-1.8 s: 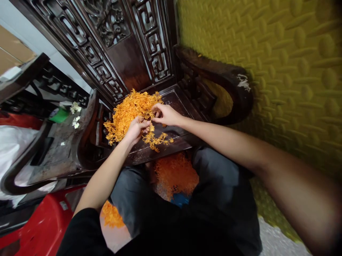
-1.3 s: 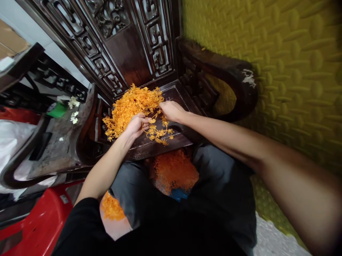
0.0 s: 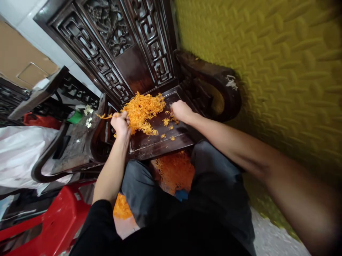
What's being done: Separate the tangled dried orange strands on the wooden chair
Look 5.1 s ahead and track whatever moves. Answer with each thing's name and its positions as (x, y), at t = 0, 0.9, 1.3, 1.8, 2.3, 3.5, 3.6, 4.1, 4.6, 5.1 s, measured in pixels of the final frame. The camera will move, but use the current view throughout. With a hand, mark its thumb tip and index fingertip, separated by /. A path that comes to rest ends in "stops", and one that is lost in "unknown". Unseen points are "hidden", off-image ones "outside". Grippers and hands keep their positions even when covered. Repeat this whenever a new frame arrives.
branched orange sprig: (131, 122) (153, 130) (153, 127) (155, 128) (156, 127) (133, 127) (131, 128) (149, 122) (152, 122) (154, 121)
left hand: (129, 111)/(122, 115) (152, 123)/(149, 122) (148, 121)/(144, 123) (151, 125)/(150, 126) (154, 130)/(150, 132) unknown
right hand: (171, 114)/(170, 114) (147, 122)/(148, 122) (149, 123)/(149, 122) (149, 126)/(150, 125) (155, 115)/(157, 115) (172, 107)/(171, 108) (176, 109)/(175, 109) (151, 114)/(151, 106) (152, 121)/(152, 120) (164, 105)/(167, 108)

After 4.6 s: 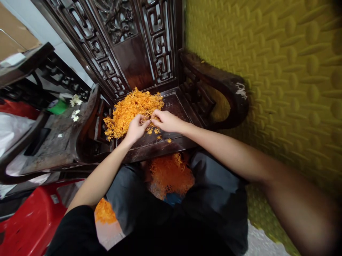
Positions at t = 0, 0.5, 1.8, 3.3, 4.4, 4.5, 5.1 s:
branched orange sprig: (150, 122) (153, 121) (136, 122) (142, 112) (127, 124) (123, 127) (136, 139)
left hand: (152, 121)/(148, 120) (145, 123)/(141, 124) (142, 119)/(136, 120) (134, 107)/(137, 104) (133, 118)/(128, 117) (129, 118)/(123, 117) (145, 122)/(138, 123)
right hand: (152, 121)/(151, 120) (165, 106)/(167, 109) (169, 117)/(167, 118) (147, 117)/(146, 115) (167, 96)/(165, 101) (174, 97)/(172, 103) (156, 113)/(156, 111)

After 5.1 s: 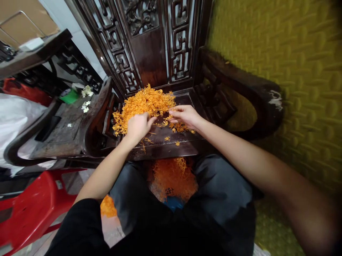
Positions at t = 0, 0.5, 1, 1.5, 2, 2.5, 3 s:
branched orange sprig: (145, 138) (150, 146) (150, 146) (150, 146) (150, 146) (147, 143) hidden
left hand: (155, 121)/(148, 121) (174, 124)/(168, 133) (177, 125)/(174, 132) (170, 115)/(170, 117) (156, 94)/(157, 99) (144, 134)/(146, 134) (162, 169)/(168, 169)
right hand: (169, 113)/(169, 111) (181, 102)/(182, 104) (172, 118)/(169, 116) (183, 119)/(183, 116) (167, 121)/(173, 128) (188, 122)/(182, 114) (178, 133)/(175, 124)

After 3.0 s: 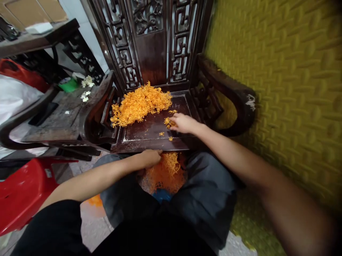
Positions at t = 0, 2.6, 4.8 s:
large tangle of orange strands: (140, 104) (140, 99) (131, 107)
branched orange sprig: hidden (158, 64) (138, 15)
left hand: (154, 159)/(160, 160) (145, 101)/(139, 94) (162, 79)/(157, 74)
right hand: (172, 128)/(170, 120) (161, 30)/(158, 34) outside

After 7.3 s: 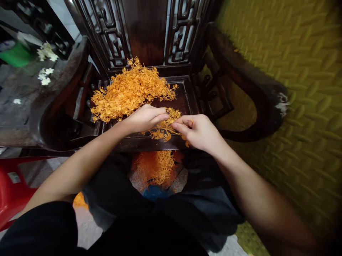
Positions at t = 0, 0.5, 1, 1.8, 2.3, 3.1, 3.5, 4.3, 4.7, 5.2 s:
branched orange sprig: (167, 129) (183, 130) (189, 136) (186, 141) (185, 145) (192, 144) (199, 147) (206, 137) (198, 142) (191, 143)
left hand: (168, 117)/(160, 122) (180, 111)/(169, 119) (175, 106)/(172, 112) (186, 132)/(187, 128) (185, 123)/(191, 117) (185, 116)/(187, 107) (166, 99)/(165, 102) (171, 117)/(174, 110) (182, 151)/(195, 122) (171, 157)/(202, 121)
right hand: (171, 123)/(177, 131) (186, 123)/(193, 131) (198, 128)/(201, 132) (189, 129)/(190, 133) (191, 135)/(195, 139) (204, 134)/(205, 137) (206, 137)/(208, 139) (222, 126)/(222, 129) (213, 127)/(210, 128) (208, 124)/(205, 126)

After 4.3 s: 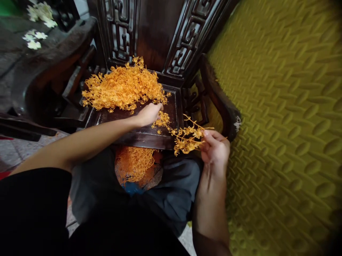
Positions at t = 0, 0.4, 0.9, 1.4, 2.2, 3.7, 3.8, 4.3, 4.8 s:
branched orange sprig: (189, 137) (182, 140) (178, 139) (179, 138) (189, 148) (208, 143) (208, 147) (186, 142) (175, 146)
left hand: (162, 117)/(166, 112) (169, 146)/(181, 125) (162, 147)/(188, 124) (188, 141)/(191, 119) (166, 114)/(161, 117) unknown
right hand: (201, 130)/(201, 133) (196, 128)/(193, 130) (194, 126)/(190, 128) (190, 126)/(187, 128) (203, 136)/(202, 138) (234, 137)/(227, 141) (232, 135)/(226, 139) (191, 126)/(196, 125) (177, 131)/(173, 136)

